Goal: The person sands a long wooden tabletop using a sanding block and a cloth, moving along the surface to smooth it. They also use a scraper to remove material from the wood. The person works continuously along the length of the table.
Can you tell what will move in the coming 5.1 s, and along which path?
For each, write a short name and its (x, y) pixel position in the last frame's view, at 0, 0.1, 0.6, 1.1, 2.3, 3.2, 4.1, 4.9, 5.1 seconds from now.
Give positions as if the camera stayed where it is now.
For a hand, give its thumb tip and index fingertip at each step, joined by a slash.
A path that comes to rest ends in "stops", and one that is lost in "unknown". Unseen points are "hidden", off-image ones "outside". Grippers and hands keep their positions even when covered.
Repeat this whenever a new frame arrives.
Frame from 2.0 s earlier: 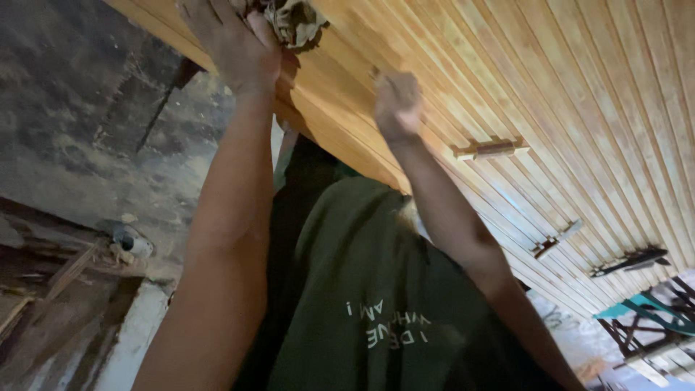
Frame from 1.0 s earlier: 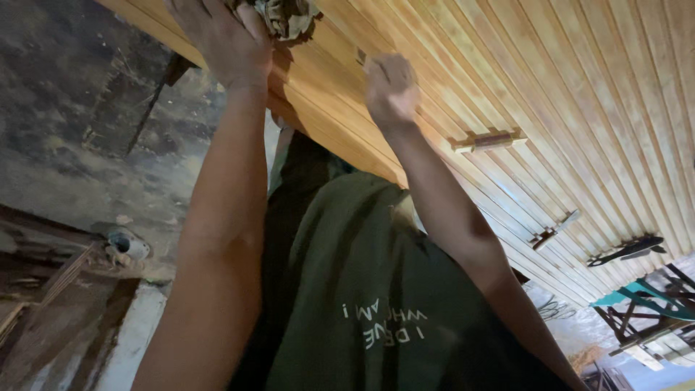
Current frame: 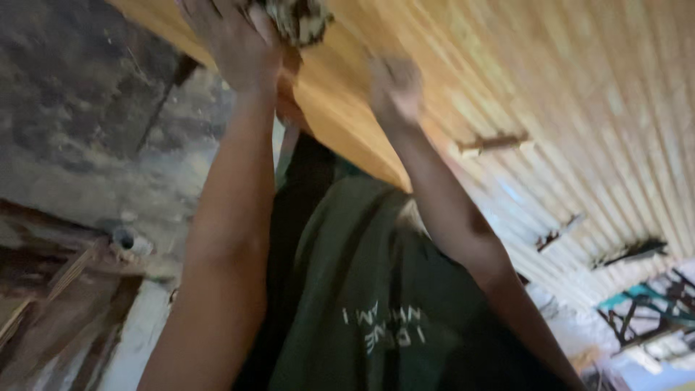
crumpled beige cloth: (295, 20) (291, 13) (295, 20) (292, 15) (282, 6) outside outside (319, 32) (318, 32)
small folded sandpaper piece: (370, 55) (407, 93) (405, 94) (400, 89) (380, 76) (448, 145) (408, 105) (460, 157) (412, 114)
left hand: outside outside outside outside (244, 1)/outside outside outside (319, 41)/outside (319, 44)/outside
right hand: (377, 65)/(378, 74) (399, 80)/(398, 88) (396, 85)/(395, 87) (391, 81)/(386, 77) (377, 72)/(378, 70) (446, 145)/(446, 138) (412, 119)/(414, 111) (452, 152)/(452, 144) (419, 130)/(421, 119)

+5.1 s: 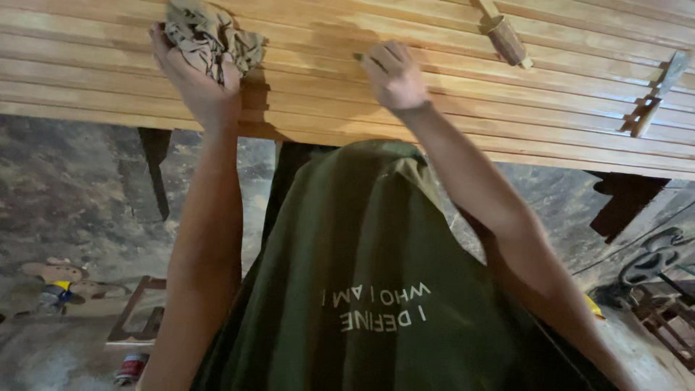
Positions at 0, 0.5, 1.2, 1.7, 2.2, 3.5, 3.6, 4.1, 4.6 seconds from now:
crumpled beige cloth: (212, 39) (213, 40) (214, 40) (213, 42) (214, 39) (211, 40) (212, 39) (212, 37) (243, 51)
small folded sandpaper piece: (362, 58) (355, 55) (341, 53) (418, 69) (365, 55) (435, 73) (453, 73) (437, 69) (430, 67)
left hand: (222, 49)/(164, 22) (229, 54)/(172, 26) (224, 53)/(169, 24) (222, 55)/(166, 25) (223, 59)/(168, 26) (218, 53)/(162, 23) (217, 51)/(161, 23) (220, 51)/(170, 27) (244, 68)/(210, 40)
right hand: (381, 69)/(374, 57) (373, 62)/(366, 54) (359, 61)/(353, 56) (435, 70)/(430, 71) (375, 66)/(368, 52) (429, 81)/(419, 62) (442, 74)/(435, 62) (424, 74)/(416, 61) (421, 66)/(411, 54)

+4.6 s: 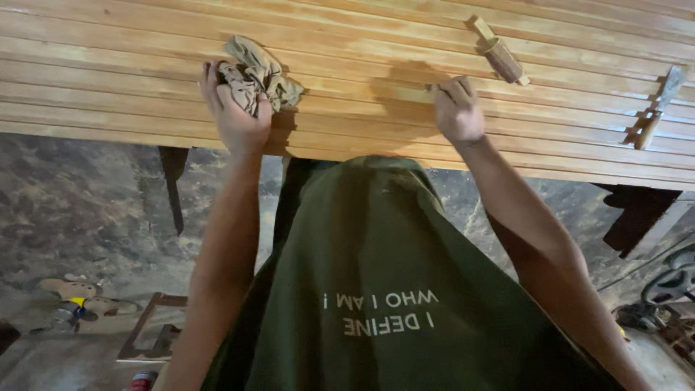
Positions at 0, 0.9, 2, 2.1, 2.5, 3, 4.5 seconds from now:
crumpled beige cloth: (257, 77) (257, 78) (257, 77) (256, 79) (277, 72) (438, 93) (365, 109)
small folded sandpaper piece: (432, 88) (401, 87) (447, 92) (502, 100) (508, 126) (553, 150) (521, 96)
left hand: (258, 92)/(228, 68) (258, 95)/(229, 73) (258, 93)/(225, 68) (258, 92)/(223, 67) (281, 90)/(257, 66) (462, 92)/(443, 92) (364, 123)/(339, 120)
right hand: (424, 86)/(413, 76) (407, 92)/(398, 81) (447, 97)/(437, 85) (496, 99)/(488, 91) (513, 129)/(513, 129) (558, 153)/(559, 152) (532, 99)/(532, 102)

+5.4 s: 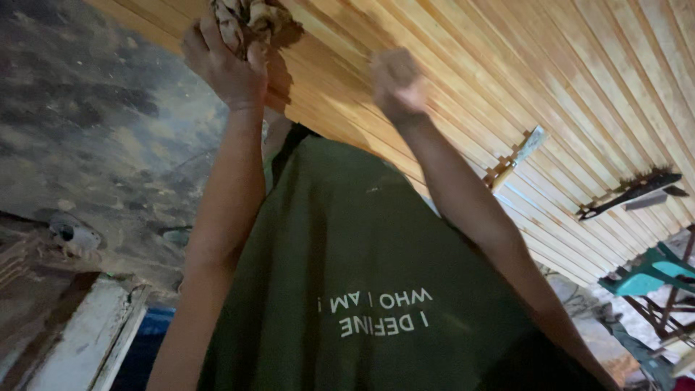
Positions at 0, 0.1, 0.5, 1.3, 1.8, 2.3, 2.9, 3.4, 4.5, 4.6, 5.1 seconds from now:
small folded sandpaper piece: (376, 59) (412, 86) (393, 73) (368, 54) (380, 63) (380, 64) (403, 82) (395, 74) (313, 8) (339, 29) (351, 39)
right hand: (391, 79)/(386, 73) (402, 83)/(397, 78) (398, 80)/(395, 77) (391, 81)/(381, 70) (389, 81)/(381, 66) (377, 68)/(372, 62) (390, 66)/(390, 75) (380, 65)/(378, 62) (341, 37)/(336, 26) (341, 36)/(340, 28) (344, 39)/(341, 32)

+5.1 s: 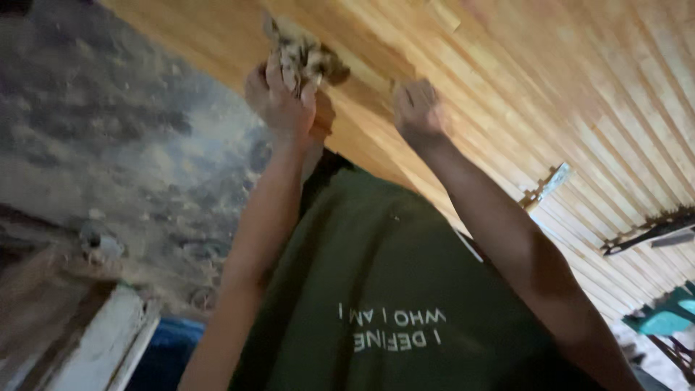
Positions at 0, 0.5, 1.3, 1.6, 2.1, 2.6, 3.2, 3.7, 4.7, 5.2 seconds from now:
crumpled beige cloth: (302, 58) (302, 57) (299, 57) (301, 60) (296, 57) (296, 58) (290, 54) (392, 106) outside outside
small folded sandpaper piece: (395, 86) (371, 65) (341, 45) (456, 131) (451, 129) (444, 128) (475, 154) (454, 189) stops
metal scraper with wooden handle: (546, 188) (546, 188) (546, 188) (546, 188) (546, 188) (546, 188) (546, 188) (536, 195) (442, 174) (420, 148)
left hand: (304, 74)/(276, 52) (302, 76)/(275, 51) (309, 77)/(274, 52) (298, 76)/(269, 51) (295, 77)/(266, 55) (295, 76)/(268, 55) (268, 61)/(243, 45) (392, 100)/(390, 95) outside (353, 147)/(389, 118)
right hand: (384, 82)/(382, 76) (387, 87)/(384, 76) (349, 63)/(341, 44) (437, 124)/(439, 129) (439, 128)/(436, 130) (432, 125)/(426, 116) (468, 150)/(470, 157) (513, 201)/(524, 204) (411, 184)/(422, 164) (381, 163)/(394, 144)

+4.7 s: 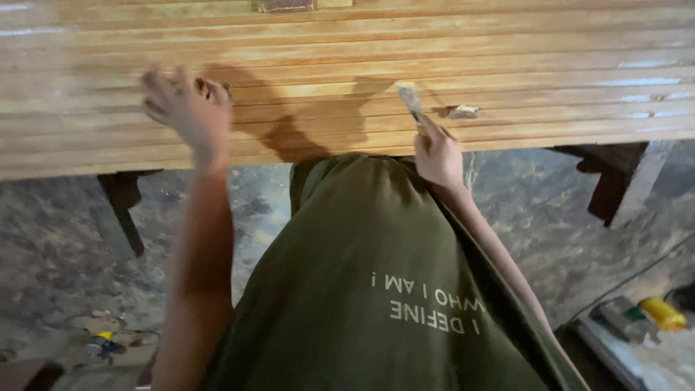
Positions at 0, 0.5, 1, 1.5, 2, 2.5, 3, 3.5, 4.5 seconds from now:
metal scraper with wooden handle: (417, 113) (379, 111) (374, 104) (373, 102) (372, 105) (384, 106) (389, 107) (394, 106) (406, 103)
left hand: (215, 79)/(193, 79) (356, 142)/(365, 99) (358, 143)/(366, 99) (357, 142)/(365, 100) (356, 143)/(364, 100) (364, 140)/(371, 98) (367, 142)/(376, 98) (372, 141)/(381, 99) (376, 137)/(392, 95)
right hand: (422, 137)/(421, 113) (381, 138)/(384, 116) (373, 140)/(379, 117) (373, 140)/(379, 117) (370, 142)/(376, 118) (382, 139)/(387, 117) (387, 140)/(392, 118) (391, 138)/(397, 116) (399, 137)/(406, 115)

